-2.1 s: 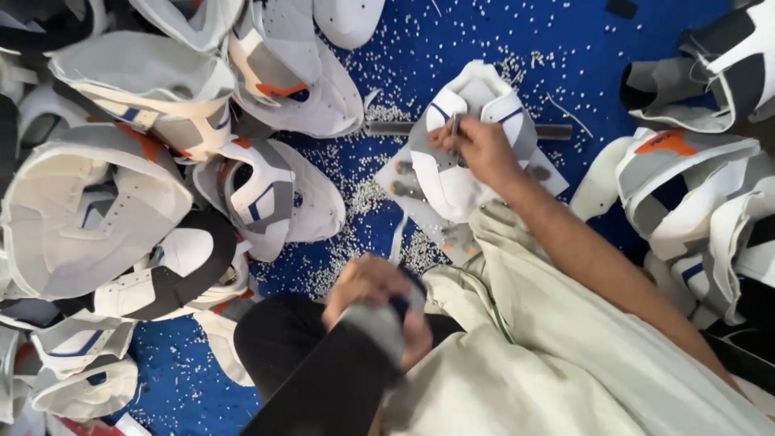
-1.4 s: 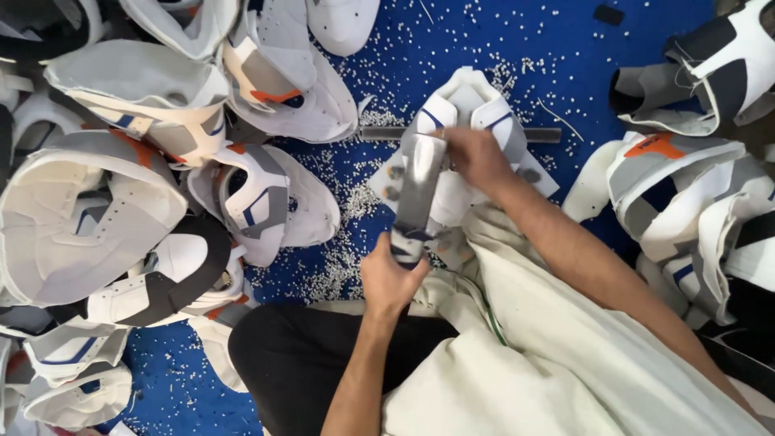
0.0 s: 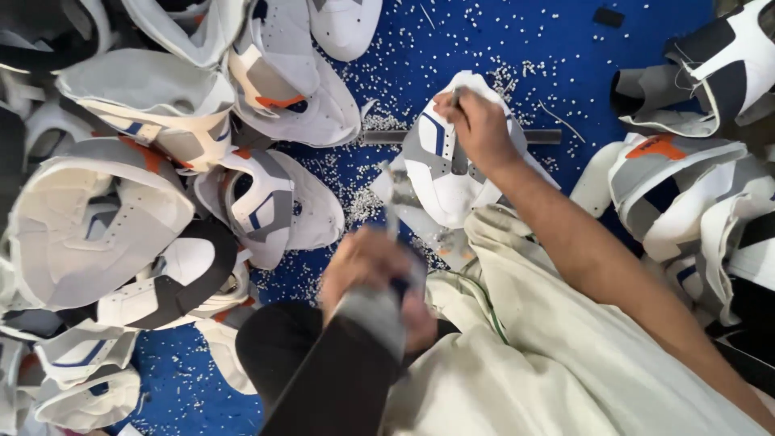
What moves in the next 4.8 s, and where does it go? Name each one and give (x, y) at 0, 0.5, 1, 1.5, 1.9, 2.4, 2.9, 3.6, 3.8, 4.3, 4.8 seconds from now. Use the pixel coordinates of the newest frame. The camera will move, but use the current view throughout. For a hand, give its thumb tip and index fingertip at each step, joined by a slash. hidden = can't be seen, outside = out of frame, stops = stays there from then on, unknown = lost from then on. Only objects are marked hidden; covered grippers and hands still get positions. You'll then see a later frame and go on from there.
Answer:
flat metal striking bar with wrapped handle: (345, 369) (387, 277) (391, 276) (395, 274) (395, 274) (395, 274) (395, 274) (395, 274) (401, 264) (414, 220) (441, 190)
thin metal hole punch: (455, 98) (567, 110) (553, 140) (541, 169) (531, 192) hidden hidden (511, 171) (489, 154) (484, 145) (501, 117)
white and grey shoe upper with blue stripes: (458, 151) (458, 151) (514, 64) hidden hidden hidden hidden hidden hidden hidden hidden
black and white shoe upper: (729, 63) (729, 63) (756, 64) (549, 141) (465, 225) (487, 42) (474, 125) stops
grey and black fabric shoe piece: (654, 99) (654, 99) (654, 99) (639, 181) (603, 166) stops
left hand: (429, 277)/(383, 253) (383, 320)/(351, 292) (476, 92)/(457, 75) (510, 212)/(479, 145) (423, 238)/(423, 204) (420, 94)/(448, 55) (437, 194)/(464, 178) (404, 327)/(375, 282) (405, 325)/(373, 281) (431, 319)/(385, 258) (452, 258)/(426, 243)
right hand: (445, 102)/(446, 103) (566, 105)/(544, 106) (697, 118)/outside (515, 193)/(498, 176) (510, 200)/(510, 192) (505, 46)/(505, 11) (507, 200)/(482, 161) (503, 166)/(501, 165) (479, 159)/(480, 159) (479, 151)/(479, 155) (494, 111)/(488, 119)

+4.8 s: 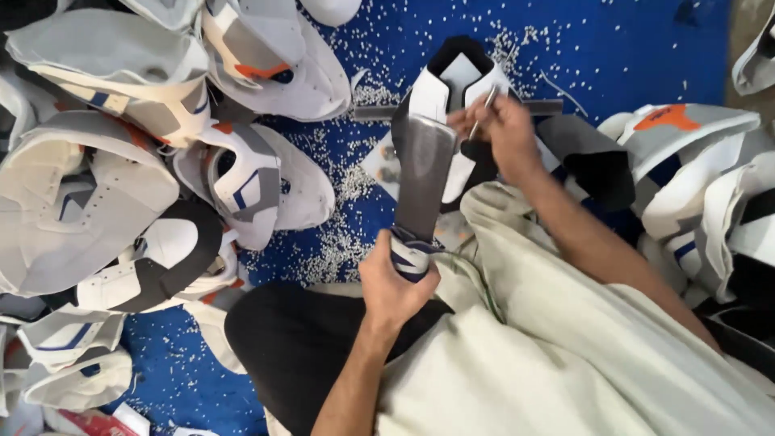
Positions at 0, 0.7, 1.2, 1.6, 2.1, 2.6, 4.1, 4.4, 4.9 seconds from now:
flat metal striking bar with wrapped handle: (421, 194) (410, 191) (426, 185) (426, 187) (421, 226) (351, 360) (340, 324) (403, 199) (405, 186)
thin metal hole punch: (483, 113) (473, 107) (475, 91) (485, 92) (466, 117) (469, 91) (436, 126) (443, 114) (445, 102)
left hand: (433, 260)/(406, 245) (434, 261)/(409, 249) (441, 258)/(410, 243) (435, 253)/(412, 236) (434, 246)/(416, 232) (423, 269)/(397, 254) (411, 274)/(380, 265) (418, 262)/(394, 248) (421, 254)/(390, 243)
right hand: (477, 107)/(470, 115) (469, 103)/(463, 107) (472, 81)/(464, 89) (483, 83)/(479, 97) (454, 119)/(449, 107) (461, 88)/(461, 99) (429, 125)/(425, 129) (440, 110)/(431, 112) (441, 99)/(435, 100)

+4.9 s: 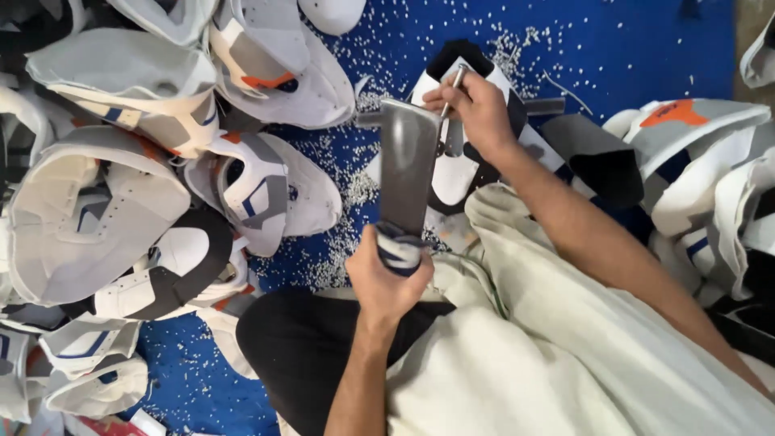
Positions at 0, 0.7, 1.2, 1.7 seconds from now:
flat metal striking bar with wrapped handle: (404, 182) (329, 316) (388, 185) (415, 143)
thin metal hole punch: (452, 92) (447, 88) (447, 75) hidden
left hand: (428, 248)/(396, 238) (423, 272)/(372, 251) (421, 252)/(389, 245) (421, 213)/(394, 186)
right hand: (448, 89)/(441, 90) (440, 84)/(438, 88) (443, 67)/(437, 73) (431, 111)/(426, 98)

